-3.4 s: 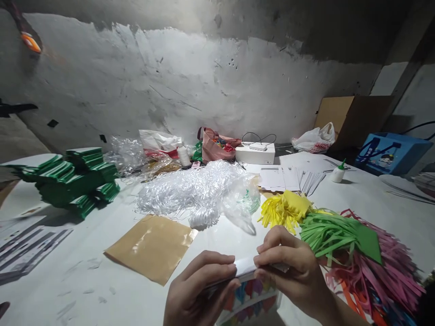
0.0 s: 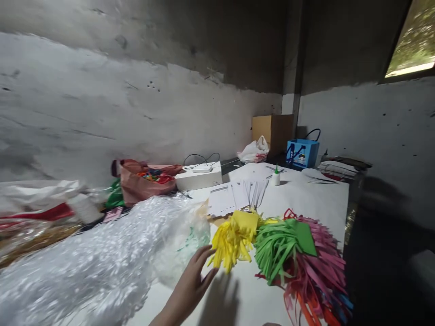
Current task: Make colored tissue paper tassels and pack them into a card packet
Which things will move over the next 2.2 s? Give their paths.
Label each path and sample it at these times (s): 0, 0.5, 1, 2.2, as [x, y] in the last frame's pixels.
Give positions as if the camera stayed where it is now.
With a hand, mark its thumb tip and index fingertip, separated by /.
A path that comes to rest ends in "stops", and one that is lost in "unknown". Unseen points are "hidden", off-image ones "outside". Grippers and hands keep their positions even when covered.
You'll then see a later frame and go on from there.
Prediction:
left hand: [214, 268]/[217, 252] [234, 215]/[233, 214] [225, 223]/[221, 225] [227, 230]/[227, 229]

